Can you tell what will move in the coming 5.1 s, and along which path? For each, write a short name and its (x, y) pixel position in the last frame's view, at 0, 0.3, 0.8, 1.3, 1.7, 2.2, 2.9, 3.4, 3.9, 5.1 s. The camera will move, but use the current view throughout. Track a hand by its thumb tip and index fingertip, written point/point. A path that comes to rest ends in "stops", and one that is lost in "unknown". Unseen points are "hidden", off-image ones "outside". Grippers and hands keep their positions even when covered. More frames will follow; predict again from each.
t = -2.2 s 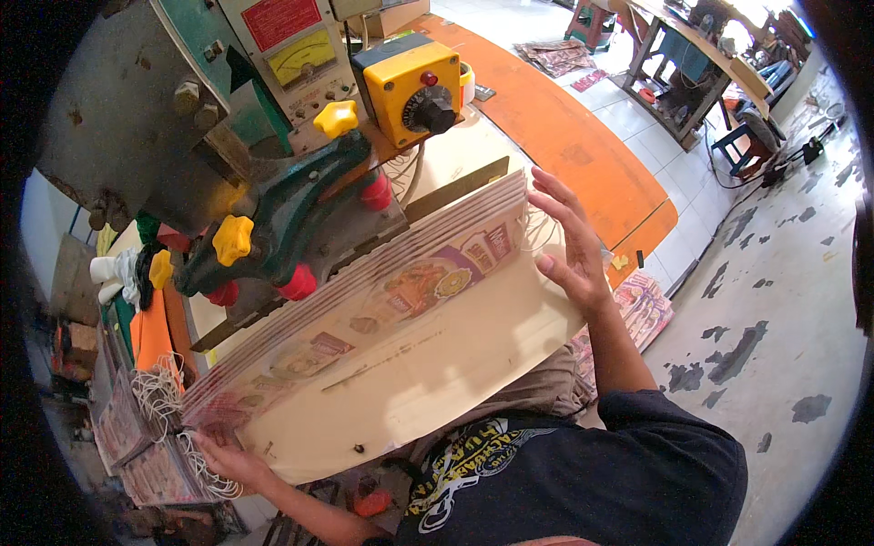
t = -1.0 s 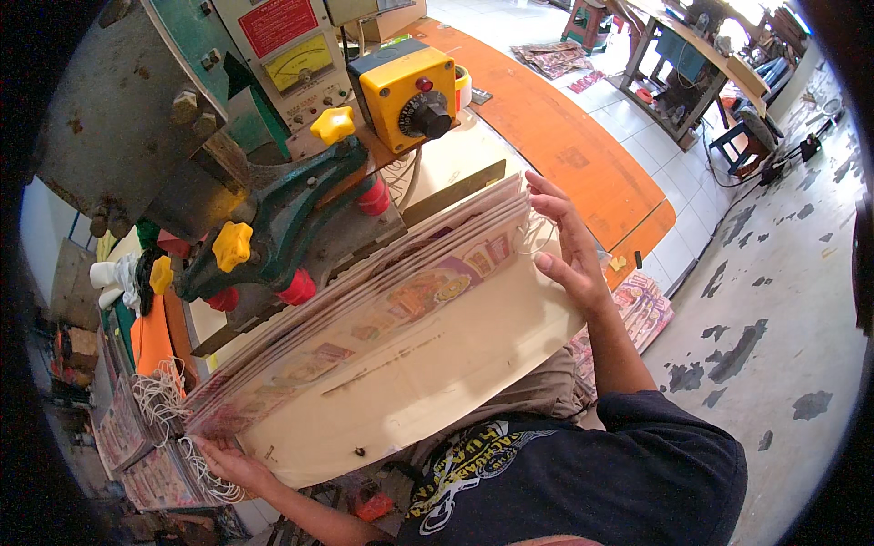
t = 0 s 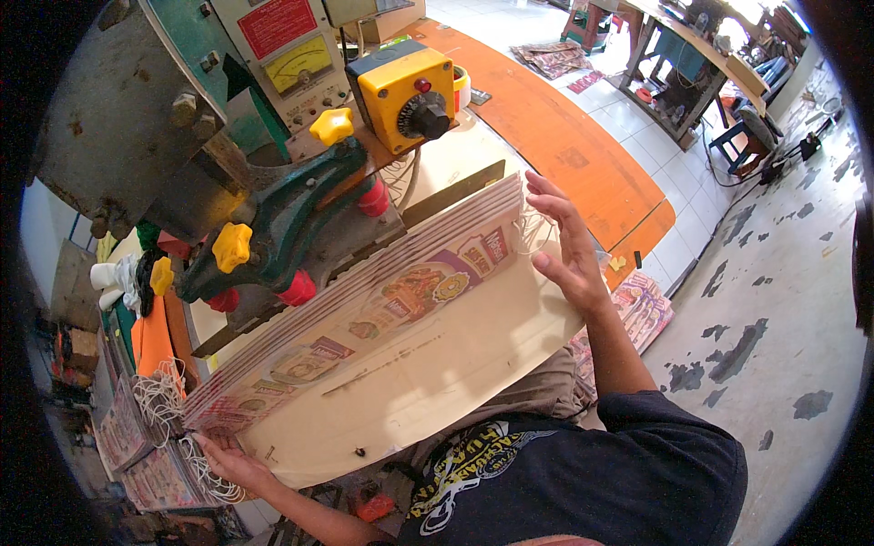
left hand: (199, 438)/(197, 426) (199, 439)/(197, 429) (200, 439)/(196, 426) (198, 438)/(196, 426) (200, 438)/(197, 427) (200, 436)/(199, 421) (202, 437)/(201, 423) (198, 435)/(200, 421) (207, 428)/(206, 415) (216, 420)/(213, 410)
right hand: (534, 259)/(533, 197) (533, 261)/(528, 205) (528, 262)/(530, 183) (547, 258)/(531, 200) (540, 258)/(530, 201) (529, 246)/(531, 183) (522, 251)/(530, 188) (518, 248)/(525, 190) (508, 250)/(520, 185) (501, 247)/(514, 197)

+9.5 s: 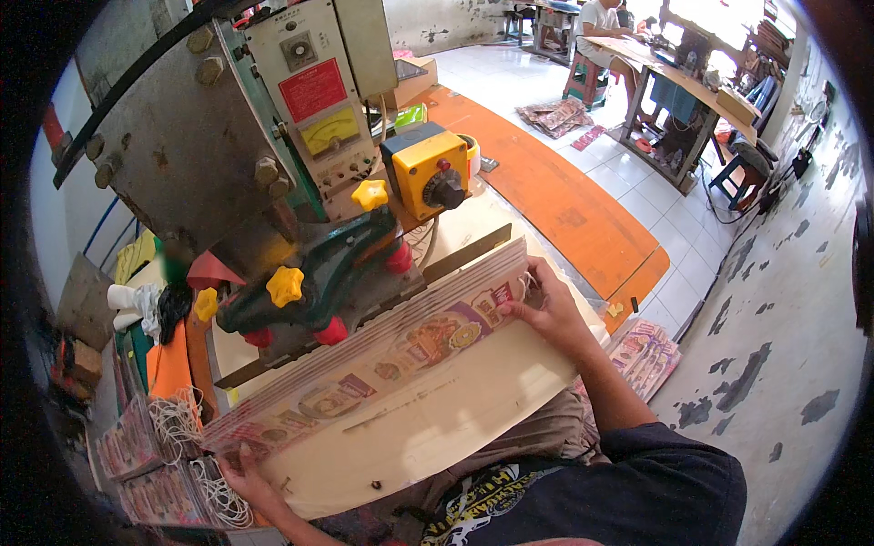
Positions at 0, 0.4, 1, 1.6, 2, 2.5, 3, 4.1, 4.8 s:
right hand: (502, 306)/(516, 263) (506, 308)/(519, 270) (511, 305)/(521, 272) (506, 303)/(519, 262) (518, 293)/(531, 250) (517, 297)/(535, 242) (530, 291)/(540, 260) stops

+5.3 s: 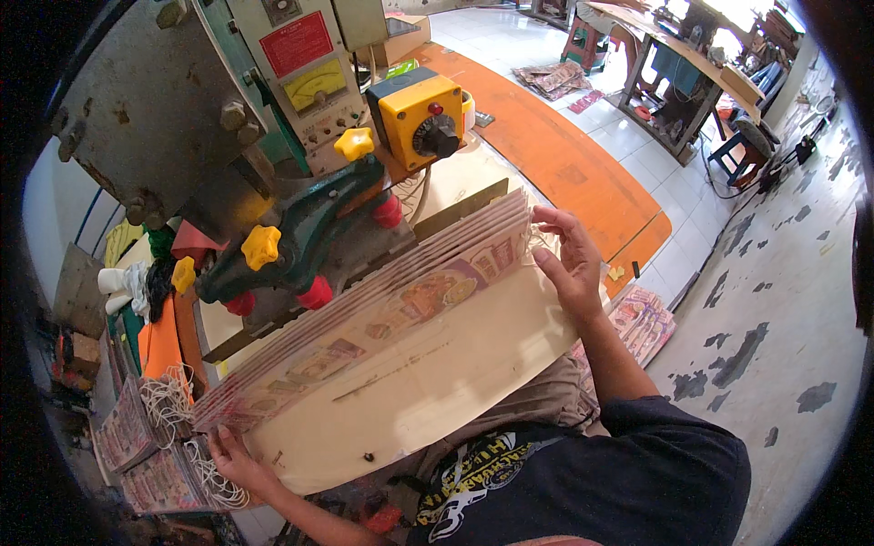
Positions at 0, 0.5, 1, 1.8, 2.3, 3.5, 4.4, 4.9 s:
right hand: (538, 251)/(541, 212) (538, 250)/(540, 209) (532, 255)/(531, 211) (523, 262)/(530, 202) (515, 266)/(530, 202) (503, 271)/(536, 193) (518, 249)/(550, 188) (506, 266)/(531, 196)

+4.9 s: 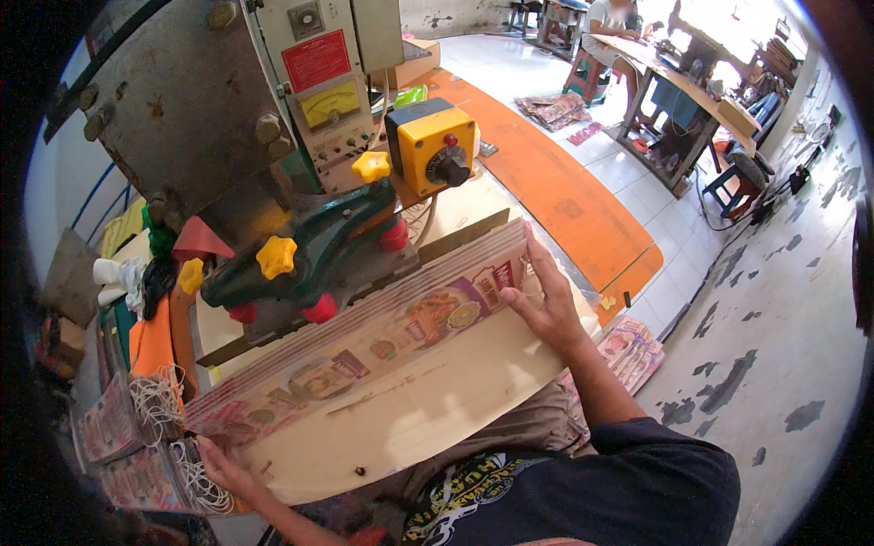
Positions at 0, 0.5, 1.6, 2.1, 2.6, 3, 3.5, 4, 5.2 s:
stack of long printed plastic sleeves: (369, 333) (371, 334) (374, 346) (375, 348) (380, 354) (380, 351) stops
left hand: (201, 445)/(197, 433) (210, 441)/(205, 428) (212, 439)/(209, 429) (207, 450)/(206, 433) (192, 460)/(190, 430) (193, 453)/(192, 426) (199, 455)/(198, 443) (201, 455)/(199, 444) (248, 442)/(226, 424)
right hand: (503, 293)/(530, 227) (518, 274)/(540, 225) (518, 279)/(523, 251) (531, 280)/(524, 241) (528, 283)/(532, 239) (524, 280)/(540, 232) (533, 276)/(544, 234) (530, 274)/(547, 230) (524, 298)/(521, 274)

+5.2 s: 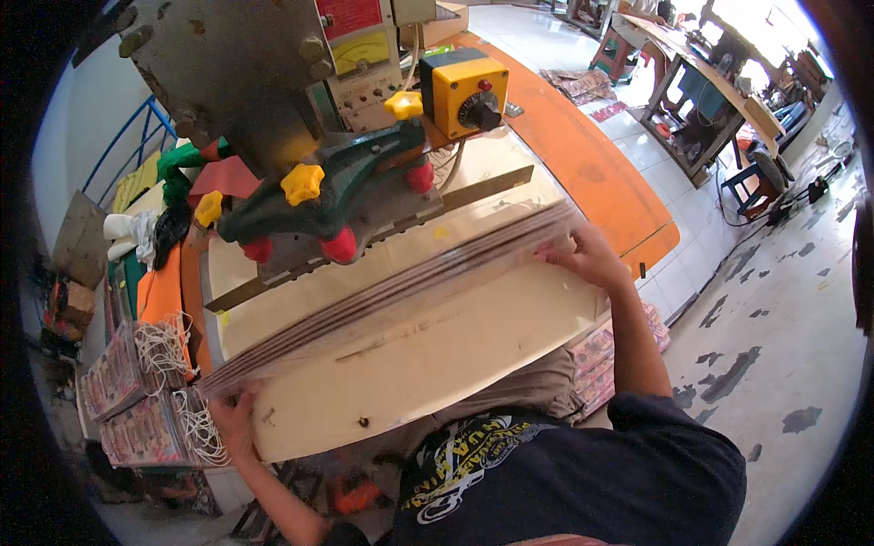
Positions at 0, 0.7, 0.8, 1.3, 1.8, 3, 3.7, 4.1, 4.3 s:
stack of long printed plastic sleeves: (388, 298) (383, 277) (388, 278) (391, 278) (392, 282) (387, 277) (387, 272) (389, 272) (381, 281)
left hand: (252, 390)/(231, 371) (237, 365)/(223, 351) (243, 364)/(230, 350) (238, 366)/(224, 350) (236, 370)/(222, 358) (207, 371)/(196, 357) (200, 375)/(192, 360) (203, 374)/(197, 358) (202, 374)/(199, 360)
right hand: (543, 255)/(541, 232) (534, 248)/(539, 235) (535, 248)/(540, 228) (535, 245)/(538, 223) (539, 250)/(547, 226) (551, 234)/(561, 201) (545, 243)/(573, 191) (531, 247)/(575, 189) (524, 249)/(569, 190)

